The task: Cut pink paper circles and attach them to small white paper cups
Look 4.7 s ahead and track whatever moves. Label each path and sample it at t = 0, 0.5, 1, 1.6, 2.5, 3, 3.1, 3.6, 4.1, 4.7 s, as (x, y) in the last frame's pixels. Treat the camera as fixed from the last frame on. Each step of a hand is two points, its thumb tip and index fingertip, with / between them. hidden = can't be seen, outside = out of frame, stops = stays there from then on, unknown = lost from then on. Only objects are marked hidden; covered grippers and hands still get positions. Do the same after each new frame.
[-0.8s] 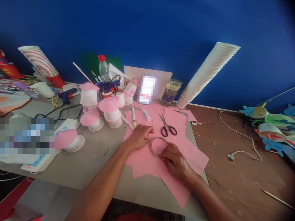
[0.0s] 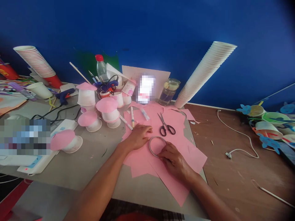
white marker with green band: (132, 117) (132, 117) (132, 117) (132, 117) (146, 117) (156, 117) (164, 119) (176, 124) (173, 128) (223, 120)
left hand: (148, 137)/(154, 131) (157, 151)/(164, 140) (160, 160)/(167, 140) (158, 161)/(167, 143) (157, 159)/(164, 136) (157, 161)/(165, 142) (157, 162)/(166, 141) (163, 147)/(164, 136) (159, 135)/(158, 136) (154, 130)/(153, 137)
right hand: (164, 155)/(158, 159) (163, 155)/(157, 158) (162, 155)/(157, 159) (171, 146)/(167, 146) unknown

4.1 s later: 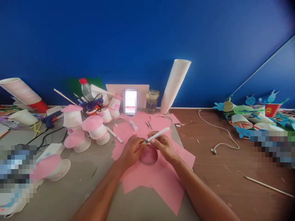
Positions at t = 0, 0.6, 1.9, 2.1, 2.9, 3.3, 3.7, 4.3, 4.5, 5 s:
white marker with green band: (157, 135) (193, 122) (151, 155) (151, 153) (151, 153) (151, 154) (154, 151) (153, 153) stops
left hand: (145, 144)/(146, 145) (140, 140)/(141, 147) (139, 146)/(143, 144) stops
right hand: (150, 139)/(149, 138) (187, 121)/(181, 126) (149, 164)/(148, 158) (149, 163)/(147, 157) (150, 162)/(148, 157) (150, 163)/(148, 157) (151, 161)/(150, 152) (152, 162)/(149, 156) stops

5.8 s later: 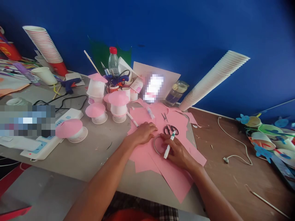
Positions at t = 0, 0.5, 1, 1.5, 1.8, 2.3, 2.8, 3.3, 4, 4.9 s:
white marker with green band: (169, 145) (169, 144) (170, 145) (169, 144) (169, 144) (181, 137) (211, 134) (189, 139) (180, 131) (183, 137)
black-handled scissors: (168, 125) (168, 125) (168, 125) (168, 125) (168, 125) (176, 120) stops
left hand: (154, 134)/(158, 131) (153, 133)/(158, 131) (161, 152)/(165, 139) stops
right hand: (165, 152)/(164, 147) (166, 152)/(163, 147) (162, 152)/(163, 147) (164, 152)/(163, 146) (165, 152)/(163, 146) (172, 140)/(175, 131) (214, 132)/(199, 126) (187, 137)/(182, 136) (177, 128)/(177, 132) (179, 135)/(179, 138)

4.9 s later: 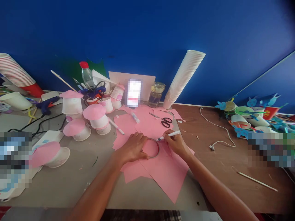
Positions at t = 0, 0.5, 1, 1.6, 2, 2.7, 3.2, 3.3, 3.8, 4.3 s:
white marker with green band: (168, 136) (173, 161) (187, 157) (159, 181) (172, 172) (163, 145) (161, 146) (162, 146) (162, 147) (181, 152)
right hand: (164, 135)/(165, 138) (167, 158)/(166, 161) (182, 155)/(175, 148) (155, 175)/(149, 175) (169, 168)/(163, 165) (158, 154)/(155, 140) (157, 155)/(153, 143) (157, 156)/(153, 143) (156, 155)/(154, 144) (174, 155)/(171, 142)

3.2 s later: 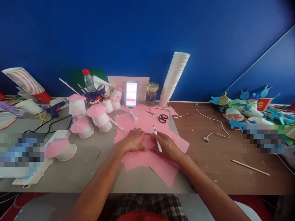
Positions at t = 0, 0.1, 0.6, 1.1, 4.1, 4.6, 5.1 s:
white marker with green band: (157, 139) (158, 139) (158, 139) (173, 141) (131, 127) (131, 129) (138, 123)
right hand: (154, 148)/(150, 136) (154, 148)/(150, 137) (153, 147)/(150, 138) (167, 145)/(164, 133) (133, 132)/(136, 132) (135, 135)/(136, 134) (139, 127)/(142, 127)

